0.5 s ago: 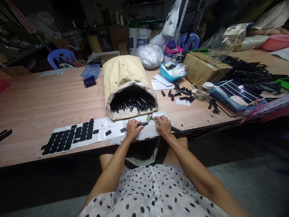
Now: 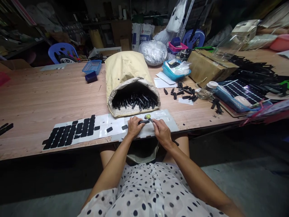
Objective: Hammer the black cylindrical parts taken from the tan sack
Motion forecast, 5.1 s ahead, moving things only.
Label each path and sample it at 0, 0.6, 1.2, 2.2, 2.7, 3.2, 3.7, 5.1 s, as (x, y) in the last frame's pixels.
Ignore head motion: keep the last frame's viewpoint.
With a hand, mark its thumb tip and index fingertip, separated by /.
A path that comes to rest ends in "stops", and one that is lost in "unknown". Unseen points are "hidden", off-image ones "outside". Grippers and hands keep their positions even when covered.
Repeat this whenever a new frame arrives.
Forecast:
small hammer with black handle: (153, 122) (150, 122) (158, 117) stops
black cylindrical part: hidden hidden hidden hidden hidden (140, 120) (142, 123) (145, 125)
right hand: (154, 123)/(150, 120) (152, 123)/(148, 120) (160, 118)/(158, 116) stops

